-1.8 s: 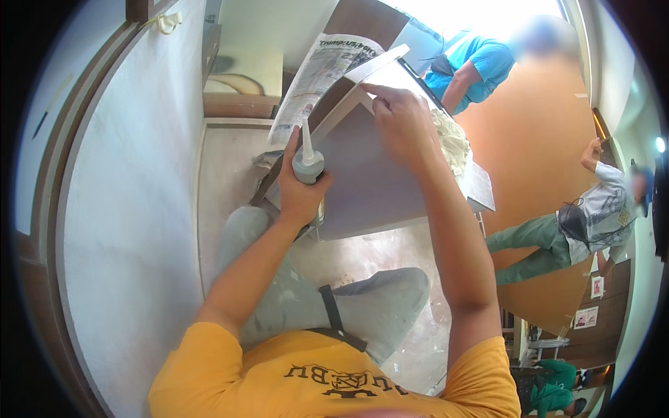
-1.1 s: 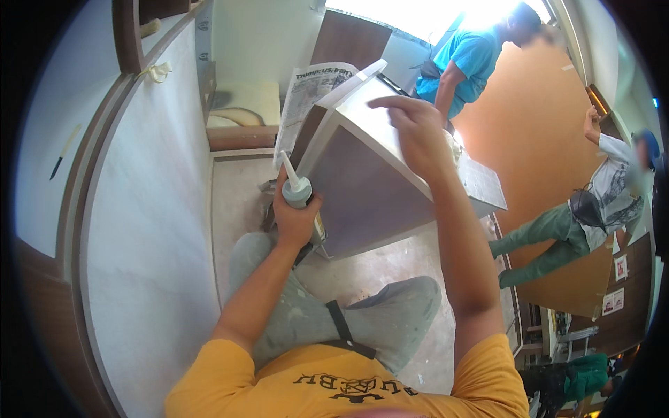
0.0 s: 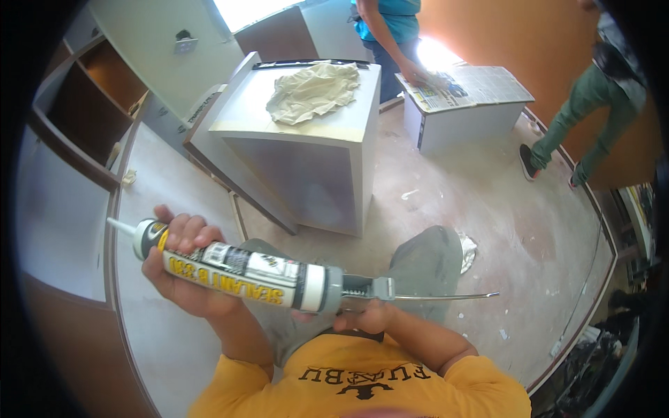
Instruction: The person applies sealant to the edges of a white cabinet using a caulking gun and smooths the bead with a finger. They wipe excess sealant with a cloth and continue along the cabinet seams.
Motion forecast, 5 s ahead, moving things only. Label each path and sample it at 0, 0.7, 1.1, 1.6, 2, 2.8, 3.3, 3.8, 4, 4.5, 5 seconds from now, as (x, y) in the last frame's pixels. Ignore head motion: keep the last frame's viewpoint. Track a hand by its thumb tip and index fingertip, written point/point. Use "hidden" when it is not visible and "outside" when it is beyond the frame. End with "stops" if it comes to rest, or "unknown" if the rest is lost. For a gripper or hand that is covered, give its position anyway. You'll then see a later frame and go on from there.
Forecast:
caulking gun with sealant tube: (256, 277) (280, 244) (279, 249) (250, 264) (248, 247) (275, 242) (275, 224) (261, 214) (266, 214) (270, 213) (271, 213)
left hand: (153, 253)/(159, 208) (231, 222)/(232, 198) (228, 230)/(225, 206) (206, 246)/(195, 226) (272, 237)/(244, 228) (300, 239)/(284, 220) (285, 213)/(265, 194) (250, 197)/(229, 180) (256, 197)/(235, 180) (263, 194)/(246, 179) (265, 194)/(245, 178)
right hand: (338, 329)/(305, 295) (397, 290)/(356, 301) (398, 288)/(361, 302) (376, 277)/(346, 263) (346, 279)/(333, 243) (205, 252)/(200, 235) (223, 134)/(227, 126) (238, 104)/(242, 104) (237, 104)/(240, 105) (230, 114)/(234, 109) (221, 129)/(220, 116)

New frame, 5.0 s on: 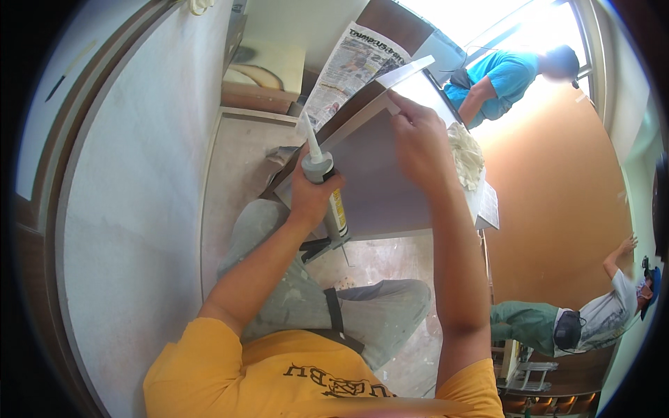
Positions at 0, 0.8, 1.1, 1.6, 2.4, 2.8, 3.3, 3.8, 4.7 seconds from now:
caulking gun with sealant tube: (330, 201) (329, 203) (328, 200) (324, 204) (319, 202) (316, 200) (320, 203) (325, 180) (325, 195)
cream wiping cloth: (466, 157) (466, 157) (466, 157) (466, 157) (453, 152) (455, 155) (454, 150) (423, 97) (424, 96)
left hand: (342, 181)/(324, 142) (341, 183)/(319, 138) (336, 181)/(312, 137) (327, 183)/(308, 142) (321, 183)/(308, 157) (317, 182)/(306, 157) (324, 184)/(311, 159) (331, 152)/(305, 103) (338, 177)/(319, 134)
right hand: (406, 111)/(399, 89) (410, 101)/(402, 92) (412, 121)/(402, 102) (486, 152)/(479, 146) (467, 161)/(465, 164) (467, 167)/(477, 175) (452, 149)/(461, 137) (437, 82)/(429, 78) (421, 83)/(420, 78)

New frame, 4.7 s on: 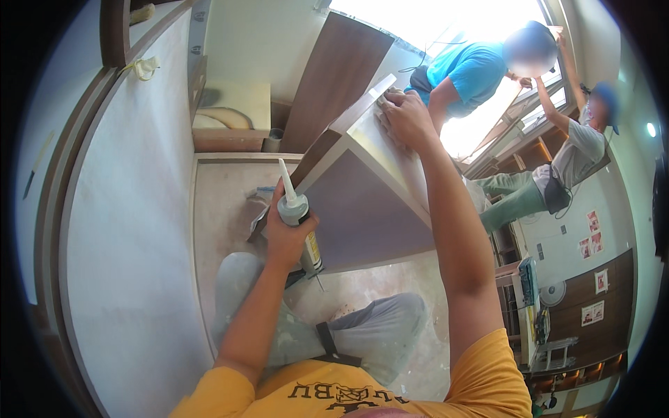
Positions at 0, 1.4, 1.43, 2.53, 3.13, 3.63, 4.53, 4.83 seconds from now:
caulking gun with sealant tube: (304, 238) (304, 238) (304, 238) (293, 257) (267, 208) (297, 232) (298, 241) (278, 214)
cream wiping cloth: (389, 117) (360, 240) (367, 252) (456, 160) stops
white cabinet drawer with brown front: (366, 188) (366, 188) (366, 188) (366, 188) (366, 188) (369, 198) (386, 197) (386, 197)
left hand: (314, 220)/(289, 178) (313, 221)/(287, 175) (311, 220)/(285, 173) (294, 242)/(260, 199) (260, 172)/(244, 128) (301, 200)/(295, 162) (302, 217)/(291, 160) (277, 169)/(274, 115)
right hand: (383, 105)/(382, 98) (376, 216)/(350, 197) (384, 242)/(353, 223) (537, 351)/(499, 345) (406, 262)/(430, 241) (395, 241)/(400, 226) (432, 315)/(426, 292) (458, 413)/(461, 408)

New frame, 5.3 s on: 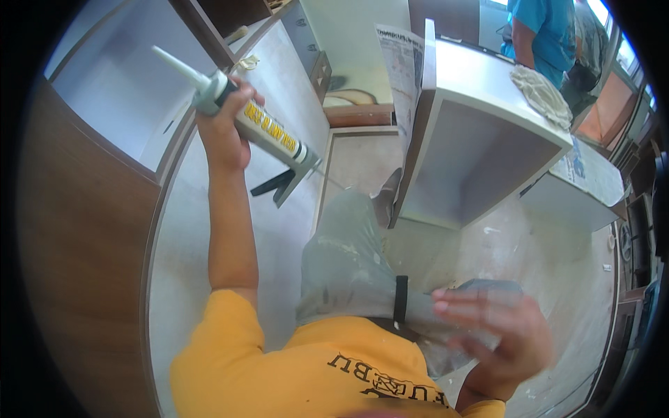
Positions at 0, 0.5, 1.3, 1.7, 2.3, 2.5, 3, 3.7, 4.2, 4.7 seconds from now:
caulking gun with sealant tube: (266, 130) (298, 188) (309, 212) (307, 213) (309, 208) (312, 195) (337, 103) (388, 131) stops
cream wiping cloth: (541, 96) (541, 96) (541, 96) (541, 96) (541, 96) (541, 96) (524, 82) (461, 154) (447, 156) (460, 143)
left hand: (246, 91)/(237, 81) (300, 167)/(292, 160) (306, 199)/(298, 194) (305, 201)/(296, 192) (315, 208)/(308, 198) (323, 190)/(316, 185) (362, 79)/(354, 66) (401, 106)/(392, 87) (411, 122)/(389, 95) (405, 122)/(388, 90)
right hand: (455, 335)/(449, 312) (487, 253)/(494, 267) (479, 255)/(489, 258) (478, 254)/(489, 258) (472, 251)/(483, 256) (506, 211)/(512, 209) (515, 84)/(536, 76) (453, 161)/(469, 139) (426, 155)/(426, 131) (431, 129)/(435, 112)

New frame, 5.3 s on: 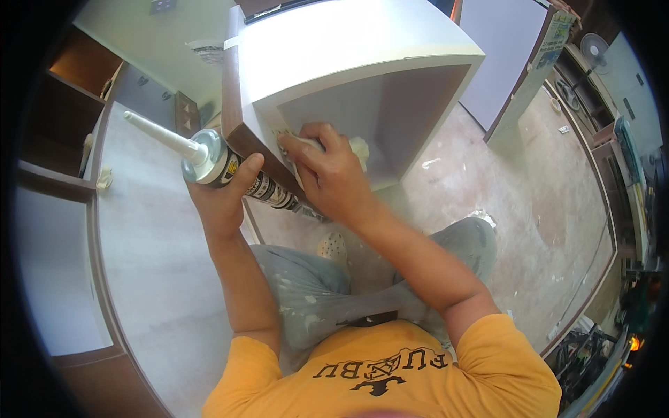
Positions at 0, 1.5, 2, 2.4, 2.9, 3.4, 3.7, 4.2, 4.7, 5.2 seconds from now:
caulking gun with sealant tube: (253, 183) (245, 197) (153, 216) (168, 210) (250, 179) (244, 181) (231, 207) (137, 210) (147, 200) (250, 178)
cream wiping cloth: (329, 149) (359, 224) (336, 227) (340, 229) (346, 210) (365, 222) (349, 231) (346, 233) (336, 234) (333, 207)
left hand: (256, 159)/(222, 132) (230, 178)/(193, 153) (212, 241)/(190, 195) (229, 218)/(193, 182) (249, 150)/(220, 123) (235, 156)/(209, 130) (214, 204)/(191, 168) (210, 241)/(192, 192) (222, 231)/(201, 179) (242, 147)/(216, 127)
right hand: (301, 157)/(284, 138) (355, 209)/(351, 215) (333, 209)/(331, 213) (335, 206)/(330, 212) (331, 189)/(322, 190) (362, 205)/(355, 211) (341, 214)/(341, 217) (336, 209)/(331, 213) (333, 215)/(336, 217) (320, 185)/(320, 190)

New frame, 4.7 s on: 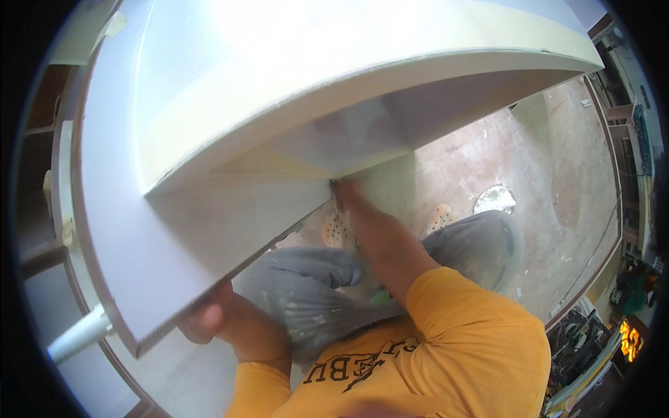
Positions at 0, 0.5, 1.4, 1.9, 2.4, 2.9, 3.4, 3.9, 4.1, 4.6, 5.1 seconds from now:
caulking gun with sealant tube: (104, 322) (217, 235) (215, 238) (213, 241) (202, 223) (183, 213) (203, 193) (133, 307) (119, 395) (131, 350) (172, 386)
cream wiping cloth: (340, 204) (337, 187) (325, 188) (252, 160) (523, 135) outside stops
left hand: (204, 315)/(154, 250) (188, 203)/(147, 169) (201, 209)/(157, 163) (204, 213)/(166, 175) (141, 193)/(132, 160) (124, 181)/(130, 176) (161, 153)/(163, 159) (81, 290)/(81, 260) unknown
right hand: (335, 185)/(339, 187) (319, 170)/(320, 174) (307, 171)/(320, 175) (232, 167)/(250, 141) (560, 172)/(563, 115) unknown

